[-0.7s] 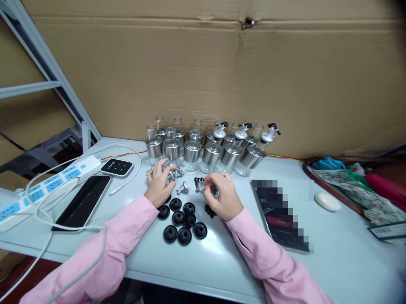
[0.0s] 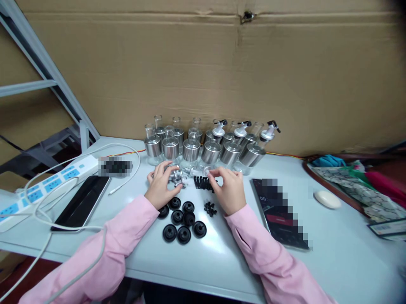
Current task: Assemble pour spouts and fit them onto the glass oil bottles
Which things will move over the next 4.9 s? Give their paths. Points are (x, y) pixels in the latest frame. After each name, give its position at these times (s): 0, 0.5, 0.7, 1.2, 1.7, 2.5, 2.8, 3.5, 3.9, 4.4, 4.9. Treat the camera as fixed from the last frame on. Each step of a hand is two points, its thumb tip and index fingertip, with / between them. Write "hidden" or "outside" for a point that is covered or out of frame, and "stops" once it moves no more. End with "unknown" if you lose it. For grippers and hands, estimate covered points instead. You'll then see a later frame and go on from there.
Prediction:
silver spout body: (194, 179) (192, 175) (196, 173) (204, 177) (196, 188) (199, 192) (196, 194) (197, 190) (198, 191) (198, 190) (202, 191)
left hand: (179, 184)/(179, 170) (181, 186)/(180, 170) (182, 185)/(179, 169) (187, 187)/(187, 176) (195, 197)/(195, 188) (195, 205)/(202, 200) (194, 202)/(199, 195) (191, 203)/(199, 195) (188, 203)/(198, 196) (188, 203)/(200, 199) (193, 203)/(204, 198)
right hand: (209, 173)/(209, 177) (196, 176)/(195, 179) (200, 176)/(200, 179) (207, 183)/(215, 186) (197, 200)/(201, 202) (201, 189)/(201, 187) (214, 197)/(212, 199) (214, 189)/(213, 189) (208, 185)/(206, 184) (207, 187)/(205, 185) (209, 183)/(199, 183)

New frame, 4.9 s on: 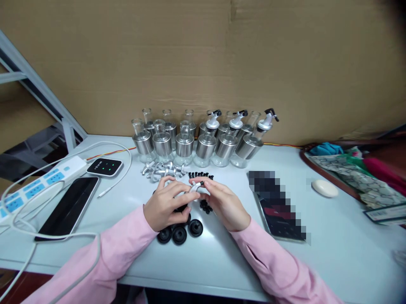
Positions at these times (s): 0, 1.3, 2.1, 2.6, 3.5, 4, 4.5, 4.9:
silver spout body: (196, 190) (217, 190) (215, 198) (217, 205) (223, 192) (219, 195) (217, 191) (216, 188)
black ribbed stopper: (186, 218) (184, 218) (190, 199) (192, 199) (197, 202) (197, 202) (198, 201) (194, 200)
left hand: (187, 202)/(198, 197) (187, 225)/(189, 215) (185, 198)/(190, 196) (187, 195)/(186, 199) (188, 200)/(195, 198) (188, 199)/(195, 197) (191, 203)/(197, 203) (189, 200)/(192, 202)
right hand: (204, 181)/(192, 181) (214, 173)/(209, 180) (208, 180)/(204, 189) (209, 184)/(205, 193) (217, 173)/(214, 179) (217, 176)/(213, 183) (217, 173)/(212, 179) (218, 171)/(207, 176)

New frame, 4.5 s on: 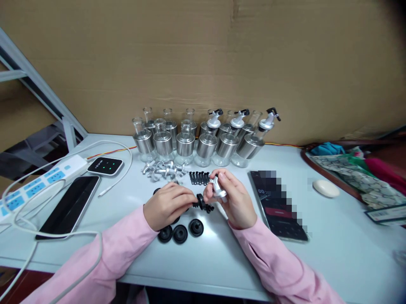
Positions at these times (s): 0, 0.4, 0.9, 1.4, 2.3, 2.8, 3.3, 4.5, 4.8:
silver spout body: (218, 191) (217, 188) (205, 183) (201, 186) (193, 184) (192, 188) (192, 192) (193, 189) (191, 192)
black ribbed stopper: (199, 201) (195, 199) (194, 194) (193, 193) (191, 192) (191, 195) (190, 199) (192, 195) (190, 199)
left hand: (192, 203)/(198, 202) (189, 200)/(193, 202) (186, 198)/(190, 199) (186, 197)/(188, 198) (184, 198)/(186, 189) (186, 201)/(192, 187) (185, 201)/(190, 191) (188, 199)/(188, 193) (188, 205)/(185, 203)
right hand: (218, 173)/(213, 179) (219, 171)/(208, 175) (208, 179)/(209, 176) (206, 183)/(204, 179) (192, 204)/(191, 184) (195, 207)/(192, 191) (195, 207)/(191, 197) (196, 203)/(195, 190) (196, 208)/(189, 194)

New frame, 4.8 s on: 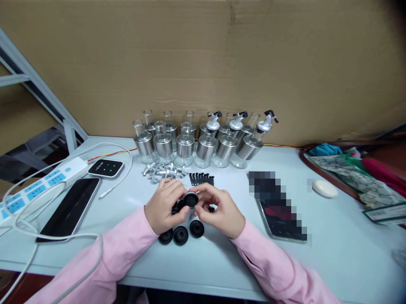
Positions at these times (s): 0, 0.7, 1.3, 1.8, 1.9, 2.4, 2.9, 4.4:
black ribbed stopper: (190, 200) (191, 204) (191, 203) (191, 199) (191, 199) (184, 203) stops
black spout lever: (212, 180) (212, 180) (212, 180) (212, 180) (212, 180) (212, 180) (222, 186) (204, 185)
left hand: (188, 206)/(186, 204) (187, 208)/(186, 206) (187, 206)/(186, 206) (193, 204)/(193, 192) (192, 204)/(195, 192) (182, 202)/(191, 198) (180, 201)/(188, 195) (185, 205)/(196, 181)
right hand: (197, 209)/(189, 195) (197, 214)/(193, 202) (197, 211)/(193, 201) (195, 202)/(197, 197) (196, 201)/(196, 196) (218, 184)/(214, 179) (221, 188)/(221, 183) (202, 194)/(204, 184)

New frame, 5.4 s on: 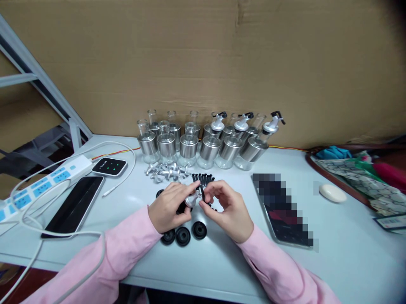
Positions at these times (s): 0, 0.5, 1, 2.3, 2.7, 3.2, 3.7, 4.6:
silver spout body: (192, 199) (190, 199) (190, 205) (190, 207) (190, 208) (191, 206) (192, 206) (208, 179)
black ribbed stopper: (184, 205) (182, 205) (183, 211) (182, 213) (182, 213) (181, 210) (183, 213) (200, 182)
black spout lever: (202, 192) (202, 192) (203, 197) (201, 201) (201, 202) (201, 197) (202, 198) (223, 174)
left hand: (187, 204)/(203, 184) (184, 205)/(200, 183) (184, 210)/(203, 189) (186, 212)/(203, 190) (186, 212)/(202, 190) (184, 209)/(199, 180) (185, 212)/(209, 189) (182, 152)/(183, 126)
right hand: (201, 202)/(204, 194) (202, 198)/(199, 192) (201, 207)/(198, 200) (204, 207)/(194, 200) (203, 207)/(194, 198) (202, 209)/(196, 198) (198, 206)/(195, 201) (219, 173)/(212, 174)

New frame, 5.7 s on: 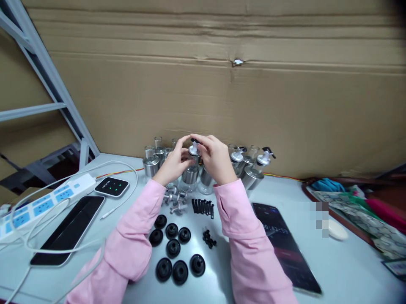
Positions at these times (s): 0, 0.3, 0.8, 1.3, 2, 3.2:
silver spout body: (180, 208) (180, 208) (180, 208) (180, 208) (180, 208) (193, 210)
left hand: (196, 162)/(193, 138) (195, 162)/(196, 146) (194, 163)/(197, 146) (194, 162)/(198, 148) (188, 158)/(188, 136) (173, 203)/(180, 201)
right hand: (200, 146)/(190, 137) (201, 148)/(189, 136) (200, 148)/(190, 136) (195, 151)/(191, 139) (199, 149)/(195, 131) (199, 209)/(192, 211)

